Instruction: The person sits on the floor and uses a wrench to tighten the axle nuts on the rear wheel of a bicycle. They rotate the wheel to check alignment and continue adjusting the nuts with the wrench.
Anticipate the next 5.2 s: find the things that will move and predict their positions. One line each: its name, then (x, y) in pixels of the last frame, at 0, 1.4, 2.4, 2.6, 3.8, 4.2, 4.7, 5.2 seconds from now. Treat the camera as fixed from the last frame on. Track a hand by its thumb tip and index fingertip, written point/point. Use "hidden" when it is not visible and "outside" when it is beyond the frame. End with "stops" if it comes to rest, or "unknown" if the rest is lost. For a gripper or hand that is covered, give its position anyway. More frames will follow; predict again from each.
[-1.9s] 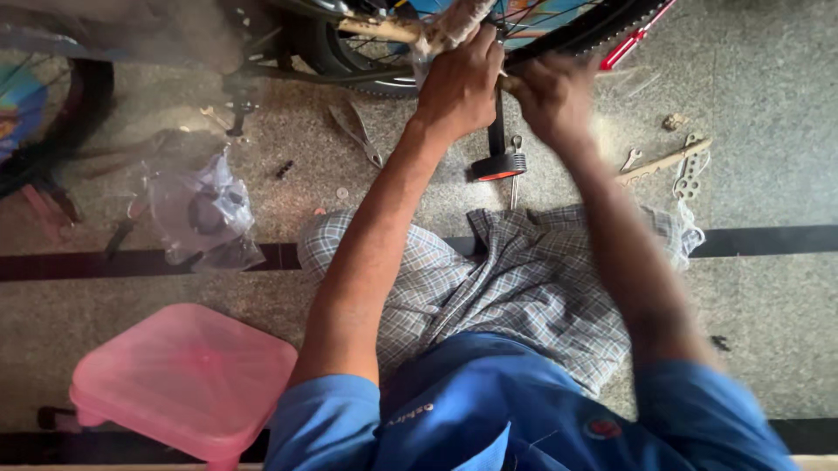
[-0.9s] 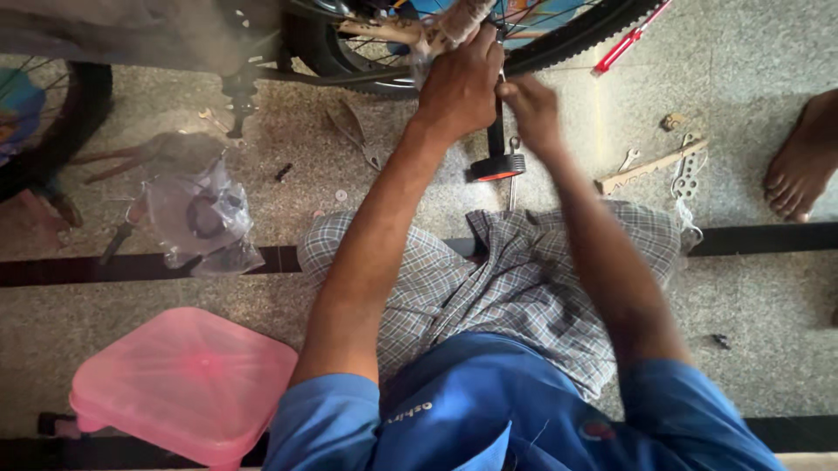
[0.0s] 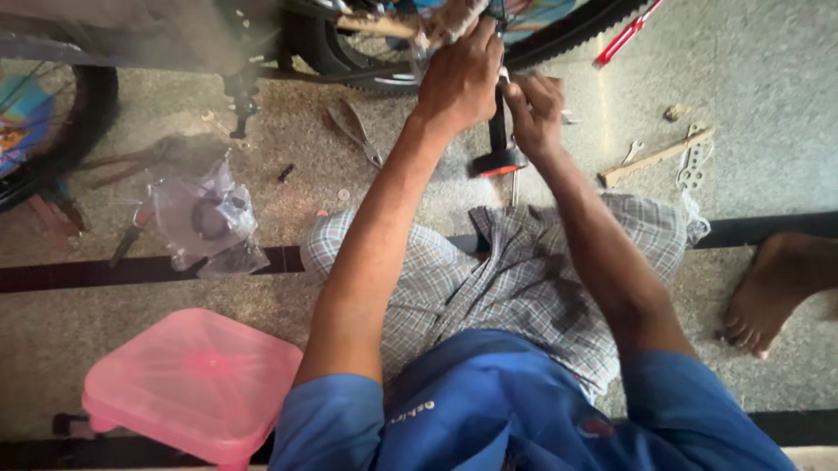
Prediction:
long steel wrench: (537, 99) (558, 92) (596, 58) (513, 119) (595, 59) (548, 76) (527, 91) (523, 110)
bicycle with wrapped frame: (380, 25) (380, 25) (380, 25) (380, 25) (380, 25) (380, 25) (380, 25) (384, 48)
left hand: (490, 71)/(494, 52) (492, 77)/(495, 59) (491, 68)/(501, 45) (499, 76)/(502, 45) (491, 64)/(506, 42) (483, 66)/(493, 43) (486, 80)/(486, 66) (477, 107)/(439, 65)
right hand: (501, 85)/(504, 83) (506, 91)/(515, 84) (510, 78)/(525, 72) (506, 78)/(504, 87) (506, 69)/(520, 63) (507, 82)/(517, 72) (495, 87)/(508, 93) (493, 105)/(511, 114)

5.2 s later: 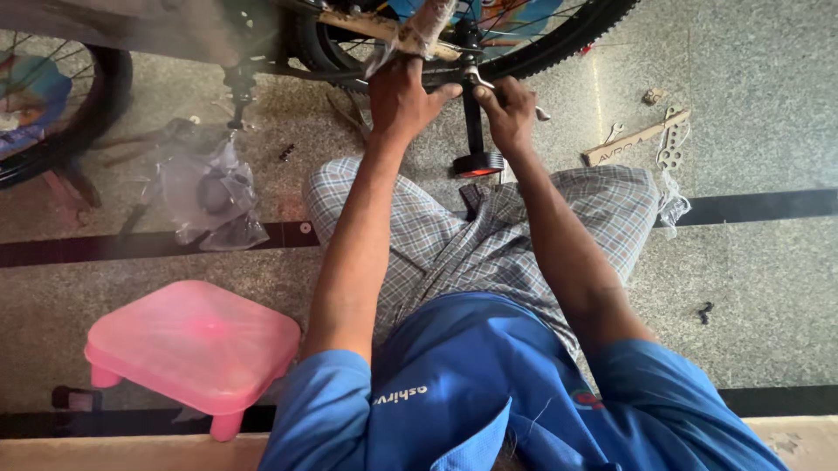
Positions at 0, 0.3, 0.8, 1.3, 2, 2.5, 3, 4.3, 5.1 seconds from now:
long steel wrench: (508, 94) (510, 100) (545, 66) (541, 70) (548, 73) (548, 73) (548, 73) (548, 73) (555, 73)
bicycle with wrapped frame: (364, 25) (364, 25) (367, 30) (383, 45) (371, 37) (379, 39) (368, 38) (435, 23) (396, 32)
black and orange training wheel with bracket: (478, 164) (478, 164) (478, 164) (478, 164) (457, 171) (462, 176) (472, 175) (503, 171) (472, 163)
left hand: (460, 89)/(423, 48) (469, 90)/(428, 61) (474, 98)/(433, 59) (473, 95)/(434, 53) (466, 92)/(433, 86) (469, 91)/(438, 64) (465, 92)/(435, 71) (514, 83)/(487, 52) (486, 87)/(457, 56)
right hand: (476, 88)/(495, 97) (479, 94)/(493, 98) (494, 88)/(508, 74) (500, 87)/(516, 81) (470, 118)/(469, 135) (486, 125)/(479, 137) (496, 154)/(497, 165) (562, 144)/(551, 145) (548, 72)/(562, 67)

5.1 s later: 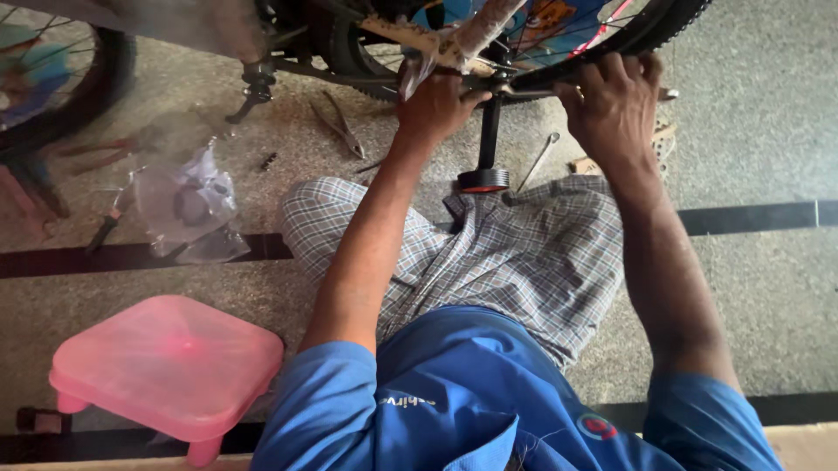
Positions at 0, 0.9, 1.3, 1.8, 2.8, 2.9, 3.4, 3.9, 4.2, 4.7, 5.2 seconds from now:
long steel wrench: (589, 93) (550, 102) (578, 83) (563, 90) (524, 102) (520, 102) (556, 85) (552, 89) (519, 98) (550, 91) (559, 80)
bicycle with wrapped frame: (399, 34) (367, 53) (370, 27) (360, 34) (350, 60) (348, 62) (367, 45) (361, 69) (361, 78) (371, 31) (381, 40)
black and orange training wheel with bracket: (483, 179) (483, 179) (483, 179) (483, 179) (486, 166) (482, 169) (480, 175) (481, 155) (498, 153) (484, 163) (481, 160)
left hand: (489, 94)/(460, 61) (467, 107)/(451, 89) (465, 97)/(450, 68) (355, 116)/(368, 112) (495, 122)/(490, 121) (493, 122)/(489, 123) (494, 120)/(487, 125) (496, 122)/(490, 126) (496, 123)/(488, 129) (496, 111)/(488, 115) (501, 117)/(493, 120)
right hand: (559, 83)/(573, 79) (525, 101)/(540, 104) (531, 97)/(562, 97) (523, 93)/(551, 90) (503, 99)/(524, 108) (502, 104)/(517, 109) (510, 96)/(536, 77) (583, 91)/(562, 92) (511, 100)/(505, 85) (506, 97)/(525, 93) (543, 92)/(541, 77)

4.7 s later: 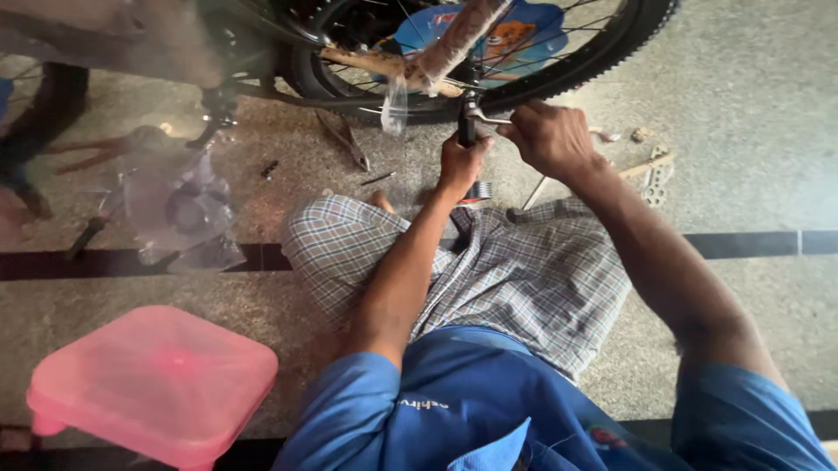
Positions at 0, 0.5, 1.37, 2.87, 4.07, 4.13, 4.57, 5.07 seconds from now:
long steel wrench: (542, 126) (552, 116) (517, 131) (533, 123) (552, 150) (547, 158) (517, 210) (517, 210)
small open-end spanner: (607, 170) (607, 170) (607, 170) (607, 170) hidden hidden hidden (585, 179)
bicycle with wrapped frame: (369, 62) (379, 70) (372, 74) (355, 72) (366, 64) (363, 61) (359, 64) (382, 64)
black and orange training wheel with bracket: (478, 191) (477, 190) (480, 191) (482, 192) (477, 193) (476, 191) (473, 193) (461, 195)
left hand: (491, 139)/(483, 143) (495, 145)/(487, 148) (493, 145)/(490, 147) (489, 147)/(484, 150) (489, 146)/(485, 148) (489, 146)/(486, 149) (479, 160)/(471, 163) (372, 104)/(364, 95)
right hand: (499, 129)/(518, 125) (536, 124)/(534, 109) (498, 134)/(503, 115) (620, 83)/(616, 74) (525, 128)/(541, 144) (527, 140)/(539, 155) (586, 159)/(589, 162) (594, 168)/(607, 166)

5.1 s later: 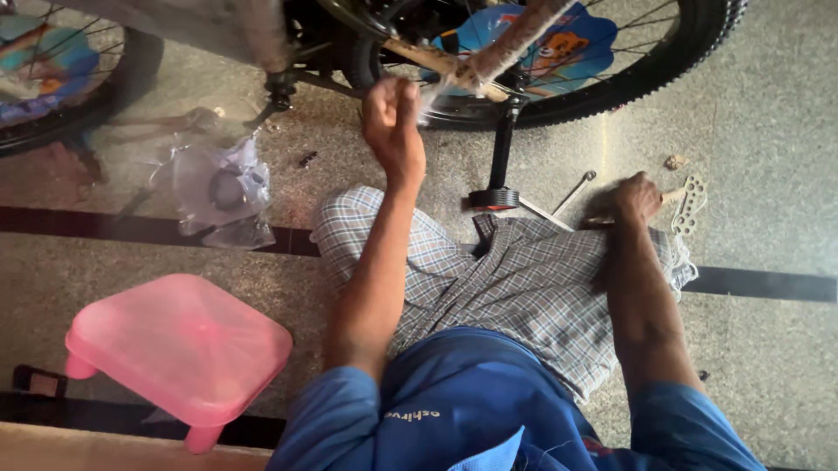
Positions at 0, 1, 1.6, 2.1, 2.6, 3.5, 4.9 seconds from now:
small open-end spanner: (613, 191) (491, 87) (456, 62) (471, 50) (467, 48) (475, 35) (467, 100)
bicycle with wrapped frame: (422, 56) (432, 57) (425, 51) (437, 48) (437, 50) (431, 47) (431, 87)
left hand: (408, 94)/(401, 86) (396, 63)/(418, 56) (396, 16)/(447, 13) (417, 13)/(452, 12) (416, 23)/(453, 13) (407, 30)/(440, 23) (414, 71)/(448, 79)
right hand: (622, 181)/(636, 180) (496, 101)/(493, 98) (459, 66)/(455, 57) (477, 63)/(470, 59) (479, 56)/(469, 57) (461, 40)/(470, 70) (442, 64)/(465, 74)

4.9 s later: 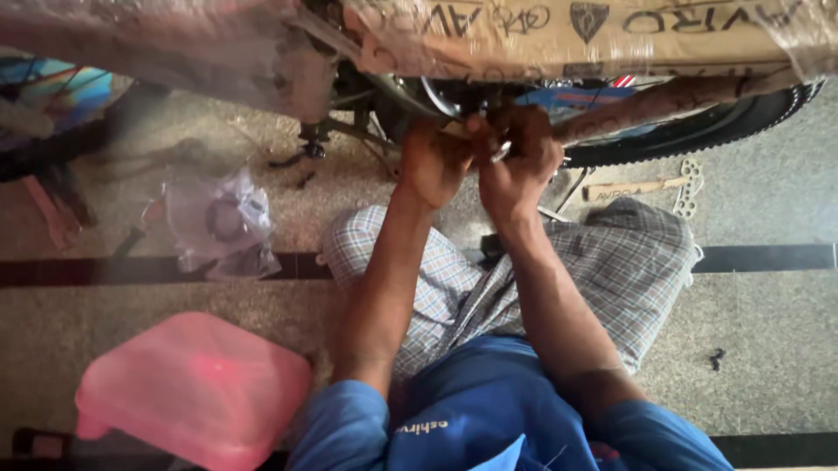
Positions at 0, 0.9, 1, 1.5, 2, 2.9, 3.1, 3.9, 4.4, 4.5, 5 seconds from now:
small open-end spanner: (501, 149) (503, 155) (496, 156) (490, 150) (495, 143) (529, 117) (530, 116) (520, 113) (496, 125) (495, 123) (516, 118)
bicycle with wrapped frame: (452, 127) (460, 124) (460, 123) (462, 117) (465, 115) (468, 115) (468, 117) (483, 120) (467, 121) (466, 120) (482, 121)
left hand: (435, 112)/(471, 118) (450, 99)/(473, 98) (451, 94)/(471, 95) (456, 93)/(476, 100) (453, 94)/(480, 92) (441, 95)/(474, 91) (441, 96)/(476, 95) (458, 94)/(484, 99) (448, 103)/(494, 89) (441, 106)/(492, 86) (462, 87)/(483, 91)
right hand: (476, 116)/(501, 125) (491, 119)/(501, 127) (494, 113)/(501, 123) (486, 112)/(499, 122) (493, 111)/(502, 119) (492, 102)/(503, 113) (490, 99)/(503, 114) (546, 107)/(534, 106) (506, 140)/(495, 150) (501, 146)/(491, 153) (540, 116)/(536, 128)

